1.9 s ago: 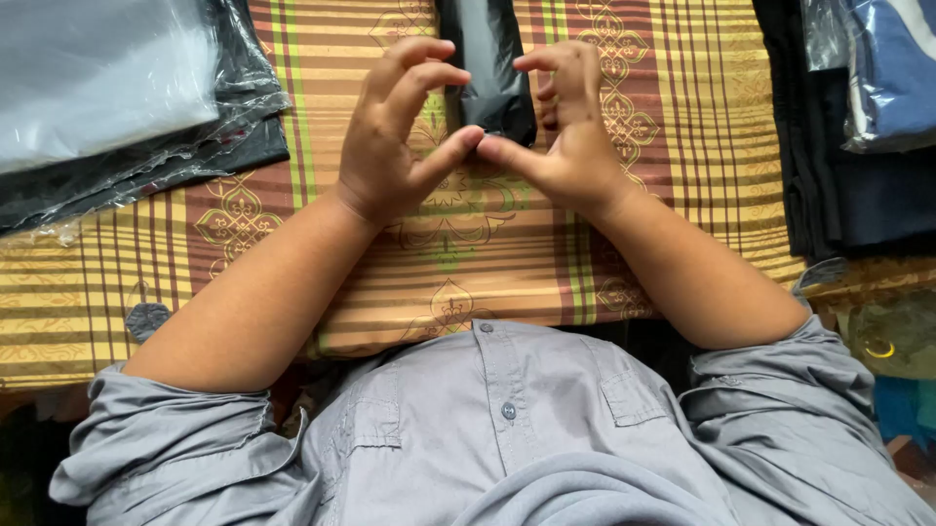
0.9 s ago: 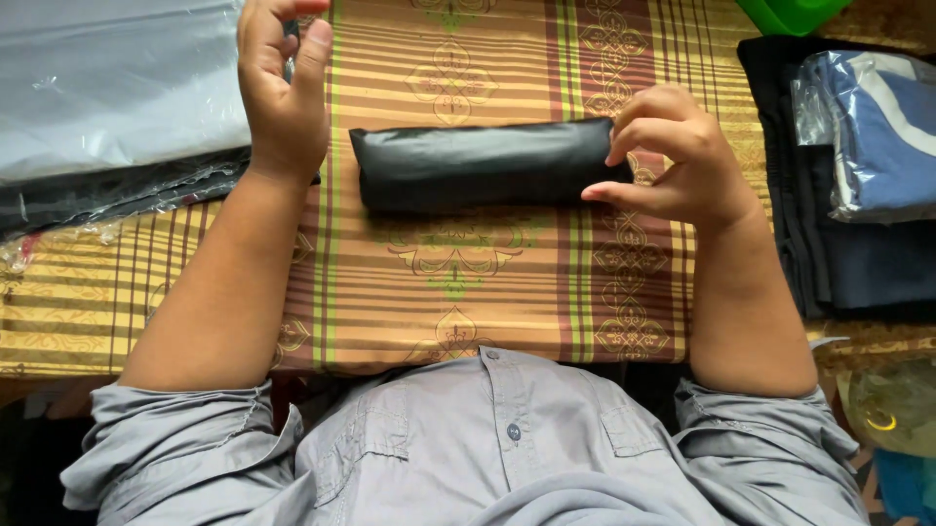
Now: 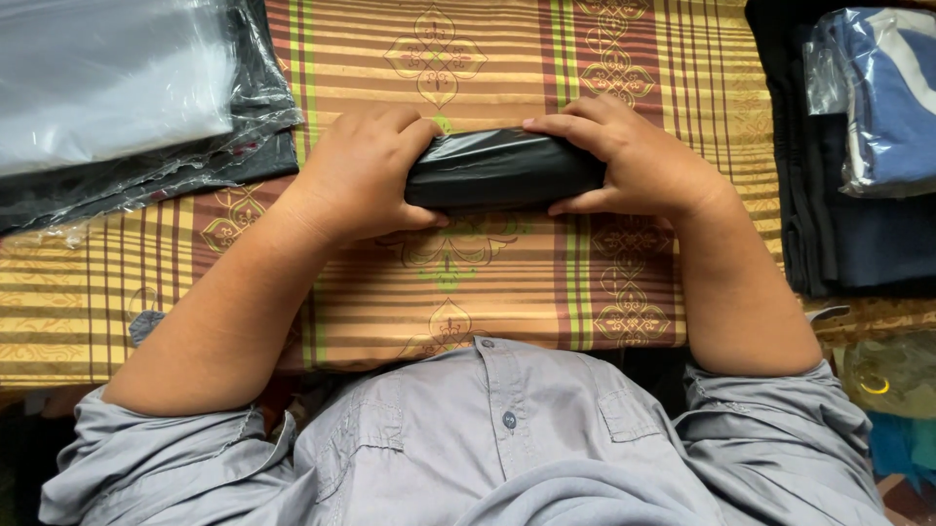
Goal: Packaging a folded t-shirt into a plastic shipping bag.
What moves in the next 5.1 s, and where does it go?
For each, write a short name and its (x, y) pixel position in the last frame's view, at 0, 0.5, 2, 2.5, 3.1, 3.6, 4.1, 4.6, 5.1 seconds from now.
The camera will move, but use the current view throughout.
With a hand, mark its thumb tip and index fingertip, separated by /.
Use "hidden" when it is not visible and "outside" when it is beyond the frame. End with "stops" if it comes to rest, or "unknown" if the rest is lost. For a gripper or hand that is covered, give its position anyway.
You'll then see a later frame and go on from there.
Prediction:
black plastic-wrapped parcel: (494, 168) (507, 131) (871, 473) (654, 439) (688, 480) hidden hidden hidden hidden
stack of clear plastic bags: (111, 79) (111, 79) (111, 79) (111, 79) (111, 79) (111, 79) (111, 79) (111, 79) outside
left hand: (432, 225)/(430, 135) (449, 181)/(453, 90) unknown
right hand: (558, 211)/(528, 123) (558, 192)/(544, 97) outside/(870, 481) (652, 449)/(665, 447) (726, 455)/(708, 445) (761, 413)/(712, 344) (502, 89)/(485, 8) (464, 2)/outside (197, 18)/outside

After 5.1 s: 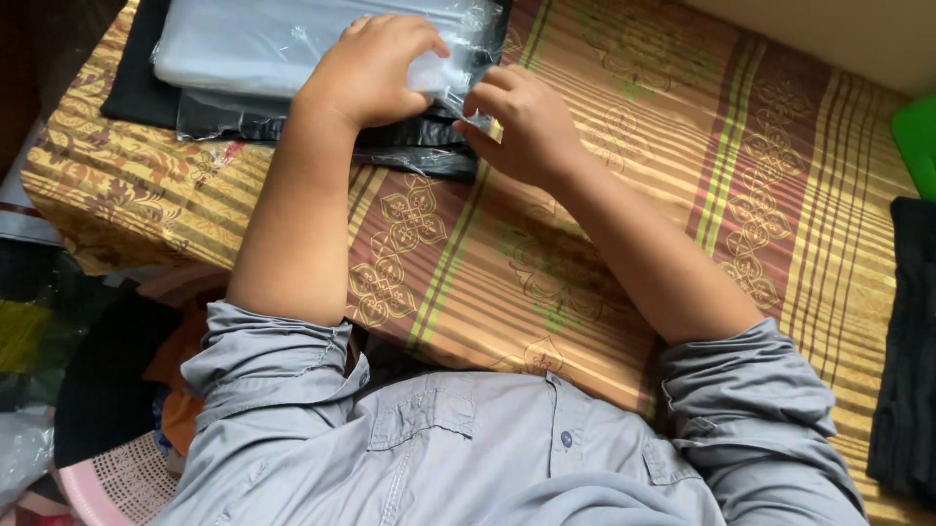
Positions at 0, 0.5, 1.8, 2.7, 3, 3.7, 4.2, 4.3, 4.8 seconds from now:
stack of clear plastic bags: (300, 32) (304, 37) (295, 43) (303, 31) (324, 8) (322, 15) (318, 11) (319, 13) (326, 20)
left hand: (416, 95)/(445, 54) (419, 113)/(441, 54) (431, 114)/(457, 58) (452, 142)/(471, 94) (457, 139)/(454, 133) (452, 136)/(442, 132) (453, 134)/(445, 131) (456, 134)/(449, 127) (435, 137)/(462, 108)
right hand: (458, 122)/(474, 115) (451, 146)/(457, 135) (464, 141)/(456, 106) (471, 131)/(469, 123) (467, 130)/(471, 131) (466, 134)/(462, 115) (457, 137)/(464, 106) (451, 137)/(465, 100) (473, 127)/(475, 118)

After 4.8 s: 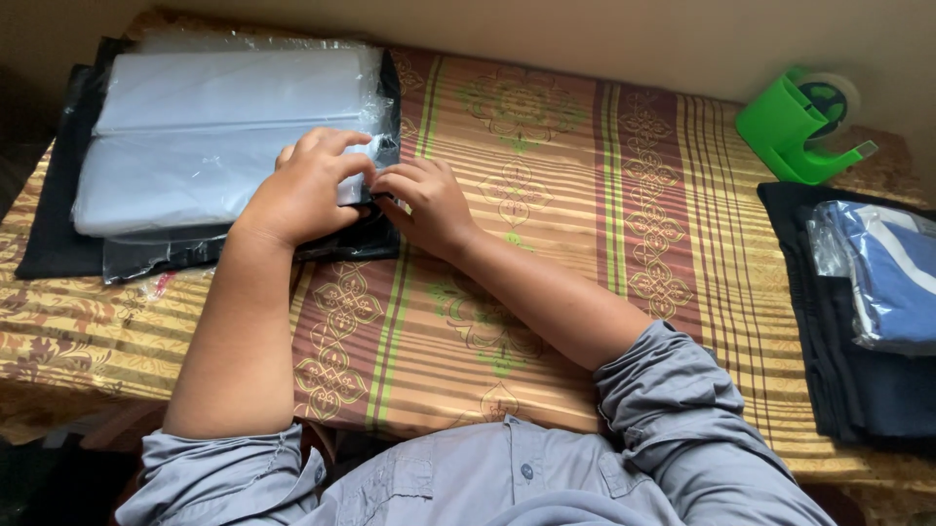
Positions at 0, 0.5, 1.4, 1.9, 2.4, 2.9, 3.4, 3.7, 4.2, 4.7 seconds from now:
black plastic shipping bag: hidden hidden (348, 228) (355, 226) (368, 251) (401, 261) (506, 268) (576, 241) (549, 248) (530, 277)
stack of clear plastic bags: (231, 136) (235, 136) (220, 133) (209, 122) (228, 119) (256, 129) (222, 142) (206, 140) (197, 130) (260, 117)
left hand: (347, 215)/(364, 185) (351, 209)/(378, 180) (391, 211)/(381, 185) (360, 189)/(382, 181) (354, 191)/(384, 188) (386, 212)/(392, 190) (357, 209)/(375, 184) (277, 195)/(361, 181) (288, 204)/(325, 184) (459, 282)/(452, 278)
right hand: (377, 199)/(376, 191) (378, 197)/(378, 202) (397, 192)/(402, 189) (407, 238)/(408, 238) (468, 301)/(465, 299) (550, 292)/(547, 292) (684, 288)/(684, 279) (748, 273)/(735, 256) (685, 333)/(677, 316) (598, 313)/(598, 266)

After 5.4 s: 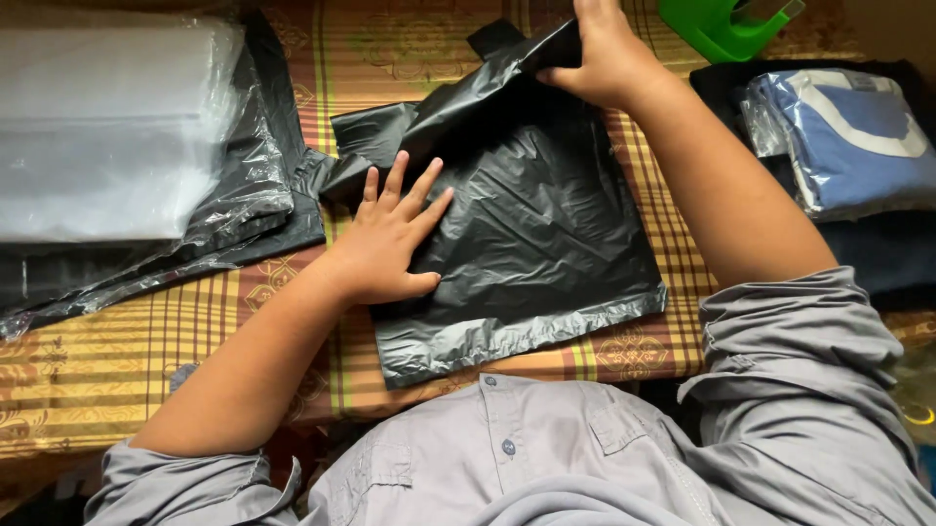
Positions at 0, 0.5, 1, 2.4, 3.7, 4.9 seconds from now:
black plastic shipping bag: (505, 219) (501, 184) (496, 204) (500, 205) (496, 176) (498, 191)
left hand: (436, 283)/(452, 191) (436, 285)/(461, 194) (457, 289)/(464, 201) (458, 282)/(469, 193) stops

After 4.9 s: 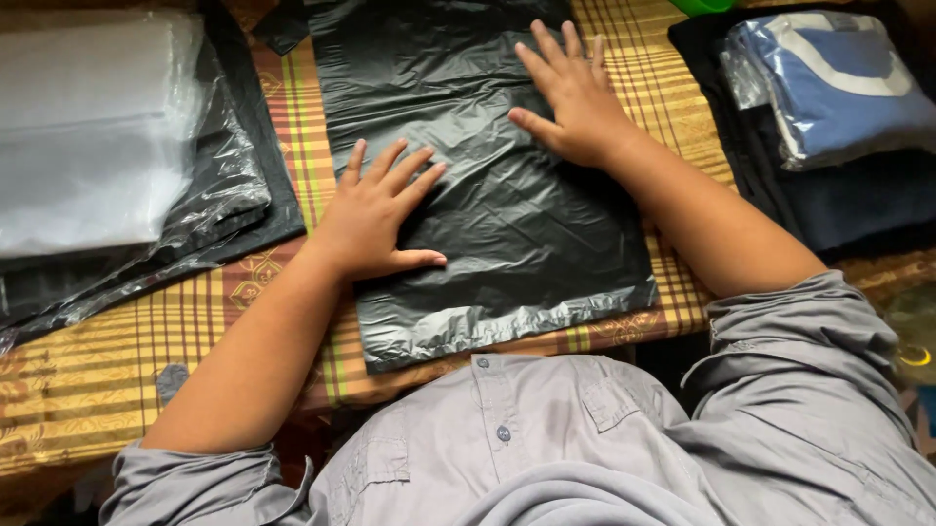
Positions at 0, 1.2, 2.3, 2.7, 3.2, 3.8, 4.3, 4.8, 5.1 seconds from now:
black plastic shipping bag: (475, 168) (510, 173) (499, 298) stops
folded blue t-shirt in clear wrap: (826, 88) hidden (495, 211) (478, 201) (474, 198) (473, 197) (477, 194) (474, 194) (465, 229)
left hand: (446, 264)/(444, 166) (408, 202)/(400, 144) (399, 216)/(392, 158) (470, 242)/(439, 150) (478, 252)/(453, 160) (478, 252)/(451, 159) unknown

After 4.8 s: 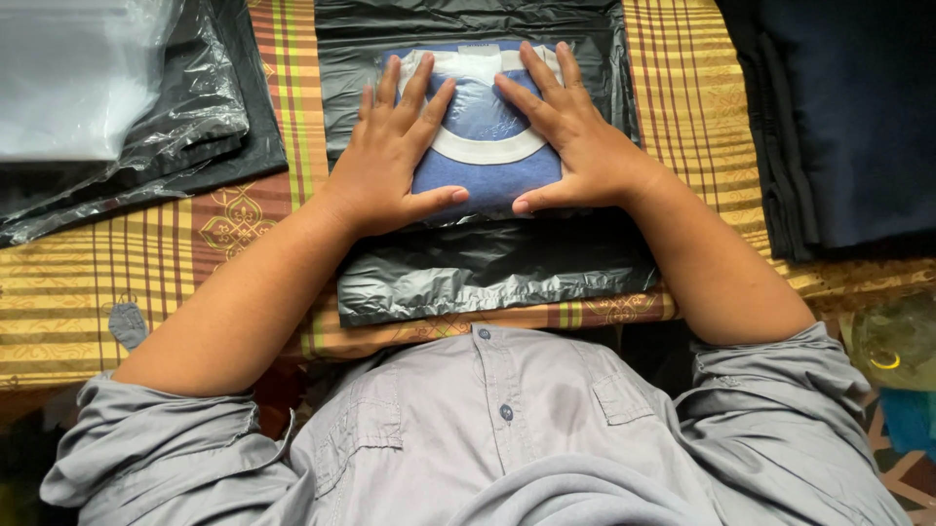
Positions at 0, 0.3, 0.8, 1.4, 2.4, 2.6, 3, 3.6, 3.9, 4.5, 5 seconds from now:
black plastic shipping bag: (490, 251) (490, 251) (485, 245) (472, 175) (482, 212) (481, 210) (483, 206) (481, 199) (479, 199) (477, 179) (479, 160)
folded blue t-shirt in clear wrap: (480, 131) (470, 171) (470, 171) (470, 171) (470, 171) (470, 171) (472, 162) (468, 152) (465, 152) (448, 131) (450, 101)
left hand: (470, 199)/(453, 82) (432, 233)/(426, 154) (373, 312)/(379, 295) (346, 306)/(364, 296) (433, 271)/(471, 248) (438, 272)/(469, 245) (444, 253)/(463, 234) (447, 249)/(469, 223) (445, 249)/(468, 223) (460, 264)/(466, 191) (460, 176)/(448, 112)
right hand: (519, 210)/(505, 78) (579, 188)/(582, 112) (613, 286)/(607, 270) (659, 305)/(639, 290) (619, 199)/(610, 194) (587, 231)/(588, 208) (540, 263)/(524, 242) (513, 166)/(504, 96) (502, 149)/(489, 92) (496, 168)/(500, 125) (497, 138)/(516, 118)

